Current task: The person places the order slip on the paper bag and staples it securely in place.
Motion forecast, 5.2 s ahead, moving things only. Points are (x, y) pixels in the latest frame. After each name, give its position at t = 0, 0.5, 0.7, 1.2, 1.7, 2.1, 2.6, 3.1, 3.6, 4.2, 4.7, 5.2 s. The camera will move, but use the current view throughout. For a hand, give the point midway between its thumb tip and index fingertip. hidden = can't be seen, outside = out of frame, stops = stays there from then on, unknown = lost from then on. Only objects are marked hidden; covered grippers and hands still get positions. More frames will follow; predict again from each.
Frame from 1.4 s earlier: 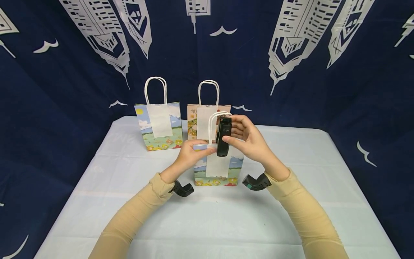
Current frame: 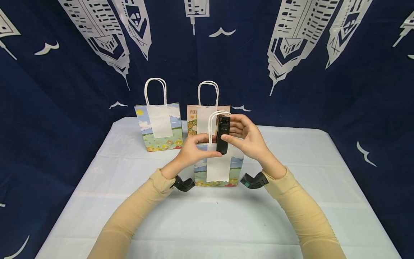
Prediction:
black stapler: (223, 135) (223, 136) (222, 136) (222, 135) (222, 135) (222, 135) (222, 134) (223, 136) (223, 135) (222, 136) (227, 133) (233, 131)
left hand: (223, 147) (222, 149) (223, 149) (223, 148) (223, 148) (222, 148) (222, 149) (223, 150) (224, 149) (222, 149) (213, 152) (202, 154)
right hand: (230, 129) (230, 129) (233, 126) (228, 137) (228, 144) (228, 145) (229, 148) (230, 144) (232, 141) (230, 142) (233, 139) (238, 136)

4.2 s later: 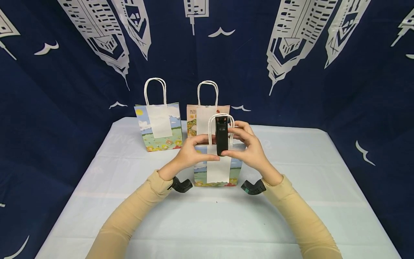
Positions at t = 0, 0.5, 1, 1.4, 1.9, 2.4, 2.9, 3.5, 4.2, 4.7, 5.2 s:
black stapler: (222, 135) (226, 133) (233, 130) (239, 130) (254, 132) (252, 143) (239, 160) (233, 176) (234, 181) (233, 183) hidden
meadow-print paper bag with white order slip: (219, 165) (218, 164) (217, 164) (218, 163) (226, 152) (233, 146) (245, 142) (250, 142) (252, 141) (250, 142) hidden
left hand: (221, 148) (212, 151) (201, 154) (202, 149) (210, 140) (219, 134) (230, 129) (235, 128) stops
right hand: (230, 141) (233, 139) (237, 136) (244, 136) (258, 138) (257, 148) (248, 161) (243, 176) (243, 180) (240, 181) unknown

